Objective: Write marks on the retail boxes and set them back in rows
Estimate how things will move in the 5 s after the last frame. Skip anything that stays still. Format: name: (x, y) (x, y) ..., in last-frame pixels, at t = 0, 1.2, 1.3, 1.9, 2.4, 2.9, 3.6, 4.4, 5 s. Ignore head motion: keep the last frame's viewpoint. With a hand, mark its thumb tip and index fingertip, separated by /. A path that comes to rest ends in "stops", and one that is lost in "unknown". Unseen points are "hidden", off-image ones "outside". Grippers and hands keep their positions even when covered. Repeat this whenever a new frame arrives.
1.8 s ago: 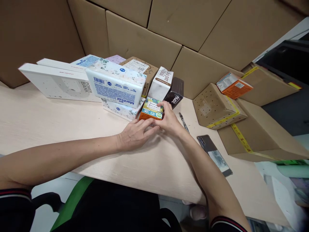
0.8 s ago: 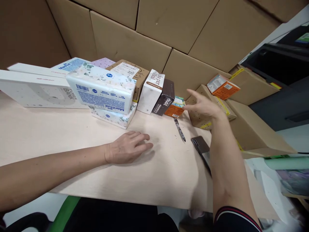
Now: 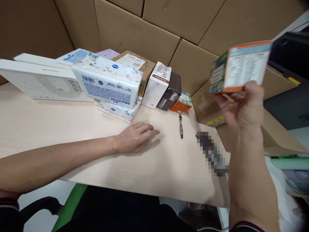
orange and teal Binking box: hidden (160, 134) (159, 135) (161, 129) (157, 129) stops
black pen: (181, 126) (181, 126) (181, 126) (181, 126) (181, 126) (181, 126) (183, 124) (201, 123) (196, 121)
left hand: (150, 138)/(159, 132) (157, 150)/(156, 113) (157, 149)/(159, 114) (162, 146)/(160, 111) (157, 144)/(157, 109) (156, 140)/(159, 122) (152, 139)/(156, 134) (151, 138)/(163, 134) (151, 138)/(163, 134)

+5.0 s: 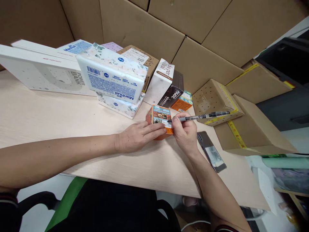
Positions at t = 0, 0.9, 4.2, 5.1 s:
black pen: (199, 117) (199, 109) hidden (176, 125)
smartphone in clear case: (211, 151) hidden (166, 143) hidden
left hand: (153, 134)/(166, 130) (153, 134)/(164, 130) (154, 140)/(159, 136) (153, 136)/(164, 128)
right hand: (173, 116)/(175, 121) (181, 116)/(184, 124) (178, 130)/(152, 132) unknown

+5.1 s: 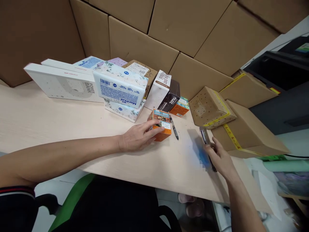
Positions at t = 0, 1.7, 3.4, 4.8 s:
orange and teal Binking box: (161, 125) (190, 95) stops
dotted cardboard box with yellow tape: (211, 108) (213, 108) (183, 118) (179, 122)
left hand: (154, 136)/(163, 129) (149, 138)/(161, 134) (141, 128)/(143, 120) (142, 129)/(145, 128)

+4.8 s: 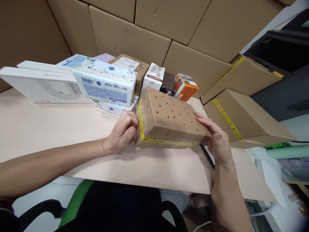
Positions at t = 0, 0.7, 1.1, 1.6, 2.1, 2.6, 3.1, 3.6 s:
black pen: hidden hidden hidden hidden (236, 98) (216, 111) (210, 99) (207, 102)
dotted cardboard box with yellow tape: (171, 119) (172, 124) (171, 124) stops
left hand: (133, 130)/(138, 128) (140, 125)/(136, 127) (136, 140)/(139, 127) (135, 137)/(149, 124) (135, 135)/(148, 123) (135, 139)/(151, 129) (144, 147)/(152, 138) (144, 148)/(152, 138)

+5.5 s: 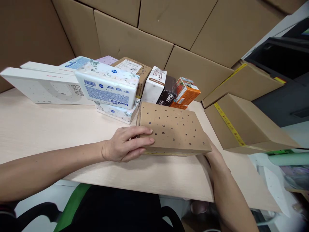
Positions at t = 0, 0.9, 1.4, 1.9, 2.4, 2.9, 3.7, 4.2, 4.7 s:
smartphone in clear case: hidden (215, 160) (234, 148) (208, 146) (185, 136) hidden hidden hidden (221, 153)
dotted cardboard box with yellow tape: (173, 130) (172, 131) (172, 131) (167, 131) (158, 128) (159, 129) (158, 129) (165, 131) (172, 132)
right hand: (189, 138)/(192, 139) (203, 152)/(213, 143) (237, 140)/(229, 135) (225, 122)/(192, 116) (209, 118)/(175, 117) (210, 121)/(174, 122) (209, 122)/(172, 121) (230, 122)/(198, 110) (219, 150)/(230, 142)

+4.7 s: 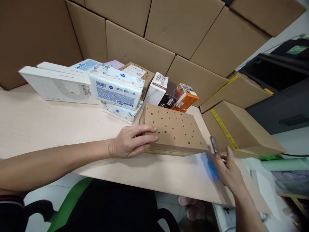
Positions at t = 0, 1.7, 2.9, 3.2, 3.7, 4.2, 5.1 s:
orange and teal Binking box: (186, 96) (186, 96) (186, 96) (186, 96) (185, 94) (190, 116) (164, 125)
smartphone in clear case: (216, 153) (195, 146) stops
dotted cardboard box with yellow tape: (174, 131) (249, 121) (205, 106) (205, 108) (208, 107) stops
left hand: (148, 146)/(157, 139) (150, 149)/(159, 138) (147, 145)/(156, 140) (148, 146)/(156, 141) (147, 146)/(155, 142) (146, 137)/(154, 124) (149, 139)/(155, 121)
right hand: (214, 152)/(225, 145) (229, 137)/(287, 129) (186, 103)/(199, 96) (208, 108)/(206, 110) (180, 99)/(192, 90) (197, 121)/(204, 108) (174, 123)/(167, 121)

